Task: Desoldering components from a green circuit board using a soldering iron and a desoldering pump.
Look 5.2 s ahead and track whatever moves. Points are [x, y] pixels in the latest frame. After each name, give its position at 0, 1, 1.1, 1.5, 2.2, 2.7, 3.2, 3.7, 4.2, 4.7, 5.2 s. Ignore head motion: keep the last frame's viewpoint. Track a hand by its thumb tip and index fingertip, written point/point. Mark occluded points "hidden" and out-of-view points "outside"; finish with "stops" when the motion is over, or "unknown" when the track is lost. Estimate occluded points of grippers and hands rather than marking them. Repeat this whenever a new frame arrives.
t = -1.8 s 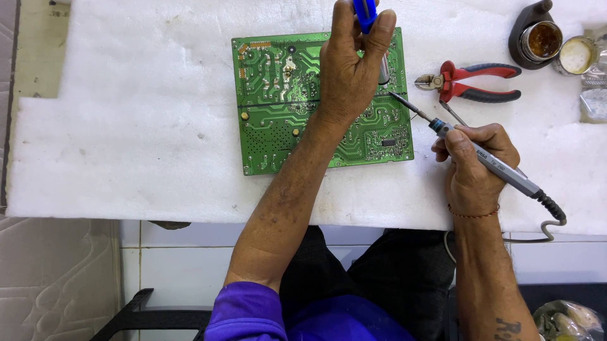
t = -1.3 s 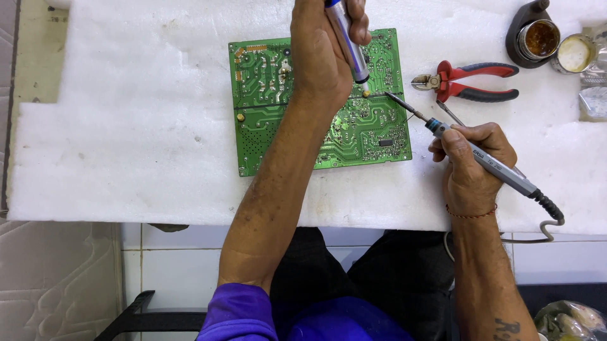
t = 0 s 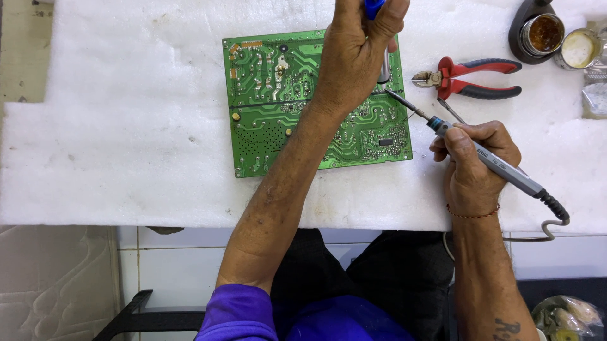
grey soldering iron: [474, 148] [474, 148] [475, 149] [474, 151] [461, 161] [468, 153] [469, 151] [472, 151] [475, 150] [475, 147] [407, 180]
blue and silver desoldering pump: [377, 21] [368, 22] [332, 14] [333, 21] [352, 25] [354, 25] stops
left hand: [399, 7]/outside [379, 10]/outside outside outside [364, 3]/outside [368, 5]/outside [369, 6]/outside stops
right hand: [453, 130]/[460, 138] [453, 130]/[459, 138] [454, 131]/[460, 137] [453, 132]/[459, 139] [440, 140]/[449, 143] [450, 134]/[458, 139] [449, 134]/[457, 137] [455, 131]/[460, 136] [455, 129]/[460, 136] [454, 128]/[460, 134] [392, 157]/[403, 157]

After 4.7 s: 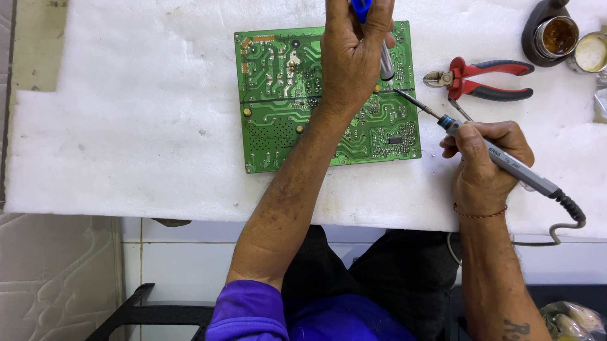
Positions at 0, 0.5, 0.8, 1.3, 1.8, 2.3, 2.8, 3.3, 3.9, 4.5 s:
grey soldering iron: [487, 146] [418, 177] [418, 176] [443, 172] [444, 171] [444, 171] [445, 170] [447, 169] [487, 148] [490, 146]
blue and silver desoldering pump: [368, 23] [370, 24] [370, 22] [361, 17] [375, 70] [377, 9] [371, 21] stops
left hand: [386, 4]/outside [389, 3]/outside [385, 4]/outside outside [374, 26]/[411, 33] outside outside [389, 2]/outside [391, 7]/outside [388, 9]/outside
right hand: [466, 126]/[472, 133] [403, 154]/[414, 154] [403, 155]/[413, 155] [423, 146]/[438, 151] [423, 146]/[439, 150] [424, 146]/[440, 150] [426, 145]/[441, 149] [427, 146]/[444, 151] [468, 126]/[472, 138] [472, 125]/[477, 139]

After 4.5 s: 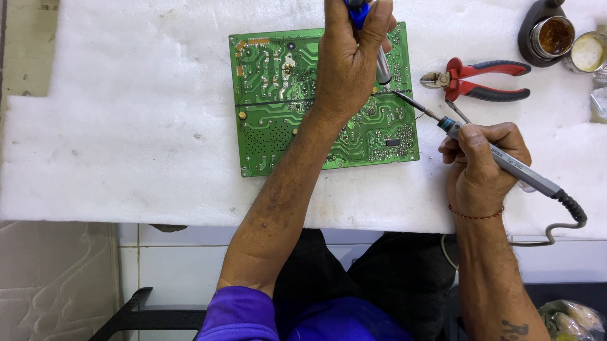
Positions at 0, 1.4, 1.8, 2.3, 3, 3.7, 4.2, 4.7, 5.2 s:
grey soldering iron: [487, 149] [492, 147] [491, 146] [492, 145] [498, 149] [481, 152] [484, 149] [470, 158] [445, 169]
blue and silver desoldering pump: [364, 27] [365, 29] [367, 29] [369, 28] [345, 22] stops
left hand: [383, 13]/outside [381, 11]/outside [385, 12]/outside [389, 15]/outside [350, 4]/outside [349, 1]/outside [355, 3]/outside stops
right hand: [469, 128]/[473, 142] [472, 125]/[476, 139] [471, 123]/[475, 140] [471, 124]/[476, 140] [478, 127]/[480, 141] [460, 132]/[467, 140] [463, 130]/[468, 141] [450, 137]/[462, 143] [424, 147]/[440, 152]

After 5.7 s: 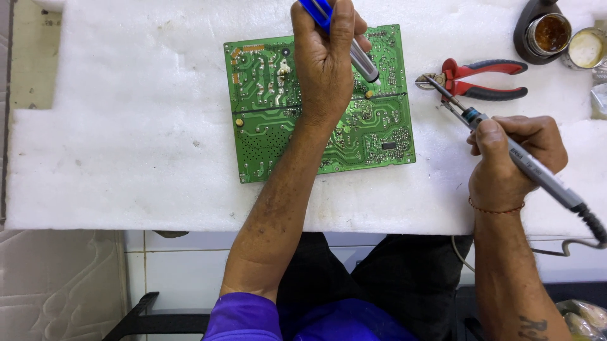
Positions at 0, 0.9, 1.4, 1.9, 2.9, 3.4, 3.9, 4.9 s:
grey soldering iron: [507, 147] [491, 147] [490, 149] [487, 145] [490, 148] [479, 155] [475, 157] [471, 159]
blue and silver desoldering pump: [336, 32] [348, 34] stops
left hand: [343, 9]/[340, 5] [356, 13]/[349, 0] [356, 11]/outside [357, 12]/[352, 4] stops
right hand: [485, 123]/[495, 130] [466, 125]/[474, 135] [467, 127]/[475, 135] [463, 124]/[471, 134] [468, 127]/[475, 135] [456, 133]/[466, 136] [452, 138]/[465, 140] [447, 140]/[459, 143]

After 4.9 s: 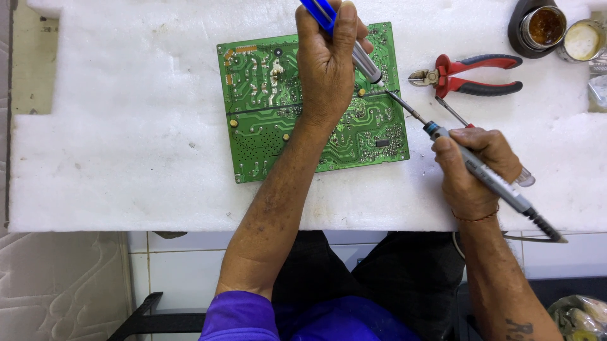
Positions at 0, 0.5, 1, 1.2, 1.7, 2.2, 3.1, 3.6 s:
grey soldering iron: [466, 157] [439, 173] [486, 143] [490, 140] [487, 141] [474, 150] [471, 151] [494, 147]
blue and silver desoldering pump: [338, 33] [338, 31] [339, 32] [336, 33] [333, 32] [331, 32] [330, 33] [320, 22]
left hand: [346, 14]/[344, 7] [346, 14]/[343, 8] [344, 12]/[344, 10] [337, 11]/[340, 12] [333, 10]/[336, 10] [333, 11]/[336, 12] [333, 11]/[336, 11] [314, 3]/outside
right hand: [441, 139]/[454, 141] [416, 151]/[433, 153] [461, 124]/[467, 132] [466, 118]/[470, 131] [462, 121]/[466, 128] [448, 129]/[459, 131] [449, 131]/[458, 133] [475, 128]/[479, 131]

